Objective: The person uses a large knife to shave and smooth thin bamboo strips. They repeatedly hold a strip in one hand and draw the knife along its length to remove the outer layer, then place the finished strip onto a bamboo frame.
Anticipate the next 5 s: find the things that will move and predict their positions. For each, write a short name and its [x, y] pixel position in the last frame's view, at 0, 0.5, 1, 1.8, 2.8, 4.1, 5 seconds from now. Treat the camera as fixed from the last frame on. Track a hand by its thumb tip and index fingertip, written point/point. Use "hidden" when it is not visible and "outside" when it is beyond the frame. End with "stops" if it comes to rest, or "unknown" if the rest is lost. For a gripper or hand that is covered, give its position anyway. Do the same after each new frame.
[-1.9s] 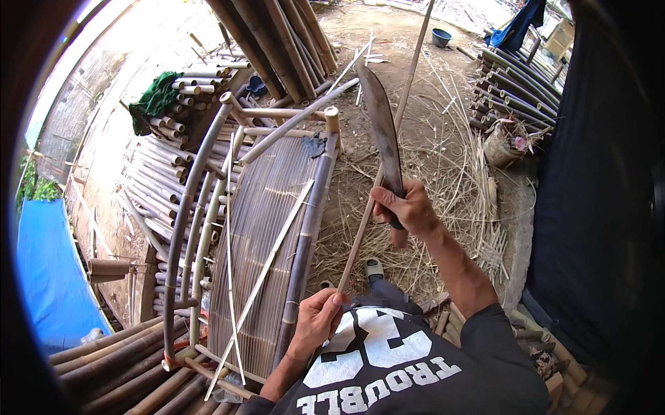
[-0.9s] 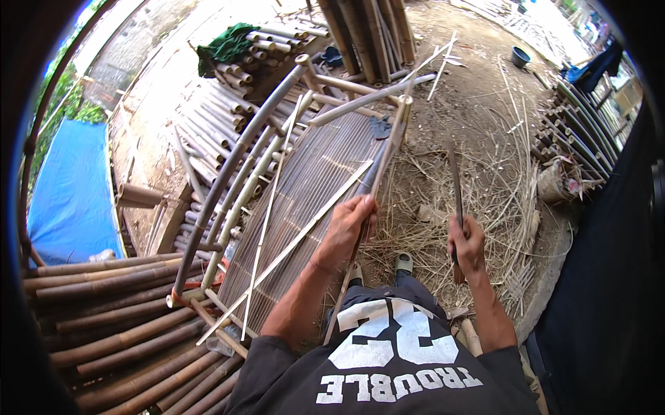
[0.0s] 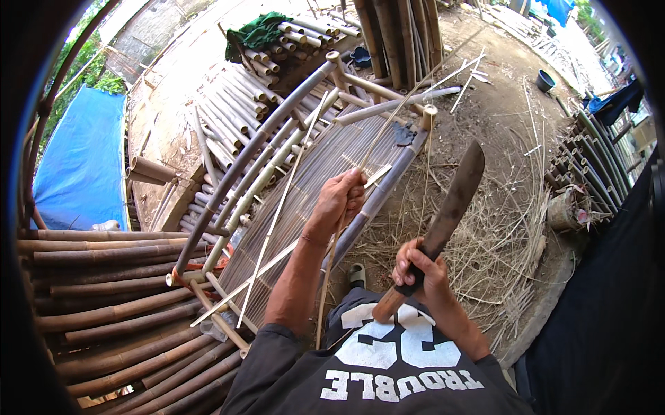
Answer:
large knife with wooden handle: [439, 233] [454, 206] [439, 223] [570, 144] [408, 221] [496, 240] [487, 172]
long thin brown bamboo strip: [359, 174] [376, 159] [396, 175] [467, 213] [367, 126] [424, 163] [458, 175]
left hand: [354, 170]/[362, 181] [368, 167]/[372, 182] [375, 222]/[375, 233] [300, 318]/[289, 328] [365, 20]/[376, 40] [322, 178]/[323, 171] [420, 235]/[428, 229]
right hand: [415, 251]/[413, 255] [444, 219]/[443, 220] [443, 237]/[455, 224] [573, 162]/[572, 174] [388, 234]/[380, 232] [481, 236]/[478, 234] [477, 177]/[480, 181]

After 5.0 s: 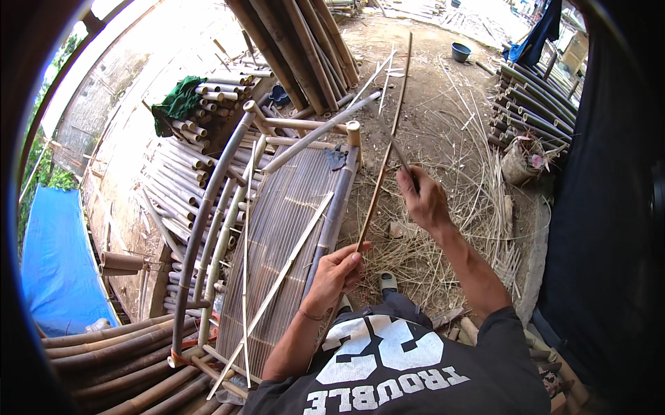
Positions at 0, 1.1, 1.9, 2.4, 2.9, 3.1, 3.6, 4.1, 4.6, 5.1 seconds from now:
large knife with wooden handle: [406, 172] [382, 232] [475, 139] [412, 209] [429, 147] [417, 151] [355, 231] [412, 165] [460, 129] [408, 150]
long thin brown bamboo strip: [378, 187] [384, 196] [402, 233] [326, 211] [395, 183] [378, 182] [357, 184] [381, 190] [402, 190] [372, 156]
left hand: [359, 256]/[367, 246] [353, 282]/[355, 266] [321, 363]/[325, 355] [343, 212]/[343, 211] [369, 255]/[358, 232] [347, 256]/[357, 247] [338, 248]/[349, 242] [332, 305]/[341, 291] [313, 347]/[321, 337] [325, 238]/[351, 208]
right hand: [395, 182]/[404, 182] [385, 247]/[403, 229] [477, 147]/[488, 161] [404, 212]/[403, 222] [412, 154]/[410, 163] [402, 145]/[403, 156] [359, 239]/[380, 230] [425, 174]/[437, 180] [465, 144]/[472, 157] [422, 165]/[434, 153]

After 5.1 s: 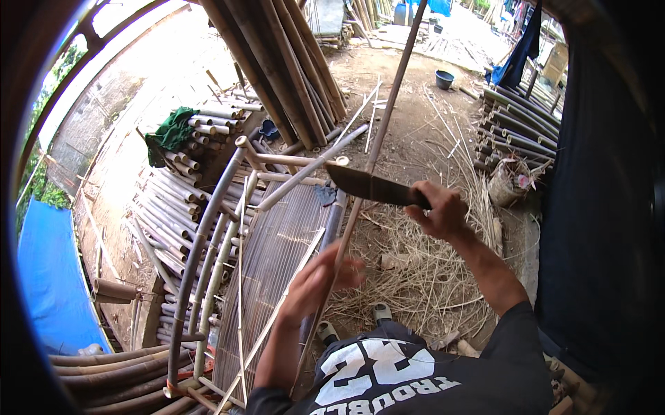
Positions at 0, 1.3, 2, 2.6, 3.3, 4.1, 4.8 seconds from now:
large knife with wooden handle: [393, 193] [446, 153] [427, 205] [377, 264] [380, 265] [480, 153] [420, 223]
long thin brown bamboo strip: [359, 202] [399, 215] [394, 217] [366, 231] [378, 234] [404, 255] [398, 227]
left hand: [320, 282]/[342, 251] [313, 355]/[325, 347] [363, 292]/[374, 293] [355, 274]/[358, 265] [358, 297]/[358, 285] [306, 377]/[307, 378] [357, 292]/[376, 300]
right hand: [406, 207]/[417, 193] [452, 169]/[460, 168] [426, 208]/[415, 217] [380, 274]/[399, 263] [384, 267]/[401, 257] [486, 164]/[493, 179] [410, 232]/[404, 236]

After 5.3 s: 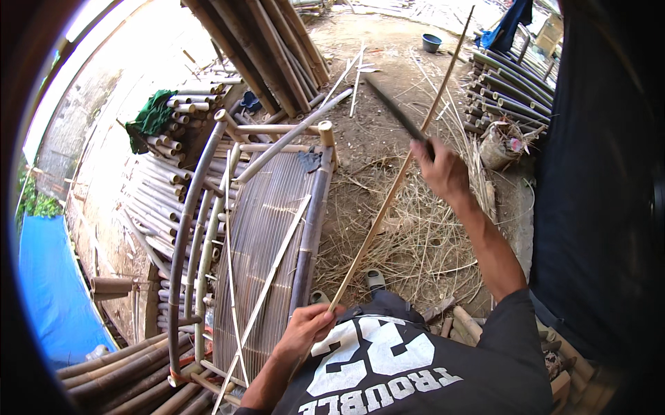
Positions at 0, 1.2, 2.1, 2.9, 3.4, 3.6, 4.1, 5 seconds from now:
large knife with wooden handle: [410, 127] [438, 152] [420, 169] [375, 172] [416, 153] [465, 115] [462, 125] [436, 156]
long thin brown bamboo strip: [389, 199] [386, 210] [407, 197] [377, 181] [396, 185] [415, 210] [386, 203] [379, 202]
left hand: [331, 312]/[343, 308] [305, 350]/[309, 337] [315, 340]/[323, 326] [361, 226]/[371, 214] [342, 291]/[353, 282] [312, 345]/[323, 343] [298, 343]/[309, 343] [294, 334]/[288, 351]
right hand: [413, 149]/[426, 160] [440, 170]/[454, 179] [424, 187]/[436, 182] [372, 201]/[381, 200] [424, 170]/[434, 168] [474, 139]/[475, 146] [464, 152]/[472, 157] [452, 165]/[460, 166]

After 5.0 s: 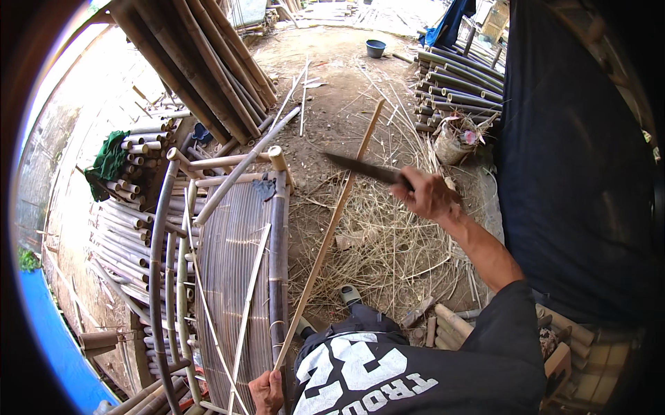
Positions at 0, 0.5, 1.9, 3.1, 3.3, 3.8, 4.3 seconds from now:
large knife with wooden handle: [382, 174] [361, 188] [397, 174] [318, 181] [284, 225] [228, 192] [231, 153]
long thin brown bamboo strip: [332, 228] [305, 240] [351, 240] [307, 248] [267, 267] [225, 297] [227, 291]
left hand: [275, 370]/[274, 386] [294, 321]/[297, 311] [293, 383]/[296, 381] [306, 278]/[320, 280] [268, 286]/[282, 290] [226, 323]/[237, 325] [234, 311]/[242, 308]
right hand: [399, 182]/[410, 179] [372, 200]/[387, 205] [398, 185]/[414, 184] [309, 188]/[315, 195] [288, 232]/[303, 215] [233, 209]/[252, 206] [221, 153]/[226, 162]

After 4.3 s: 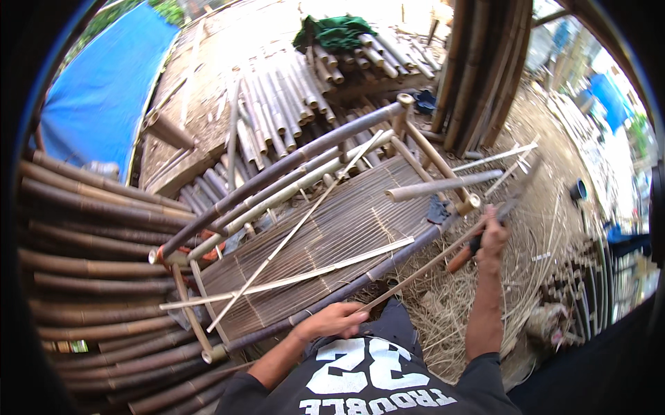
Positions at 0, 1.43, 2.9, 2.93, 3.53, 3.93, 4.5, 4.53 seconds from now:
large knife with wooden handle: [498, 218] [389, 165] [349, 215] [352, 219] [370, 234] [368, 231] [383, 181] [383, 180]
long thin brown bamboo strip: [379, 300] [269, 224] [317, 174] [316, 177] [332, 193] stops
left hand: [367, 318]/[367, 315] [240, 239]/[248, 239] [292, 188]/[286, 200] [293, 189]/[287, 201] [305, 203]/[298, 214] [306, 204]/[300, 214] [303, 202]/[295, 214] [302, 201]/[295, 212]
right hand: [492, 206]/[487, 217] [378, 156]/[378, 166] [345, 217]/[346, 212] [348, 220]/[350, 214] [369, 238]/[368, 231] [368, 236]/[369, 228] [381, 186]/[383, 178] [380, 186]/[383, 178]

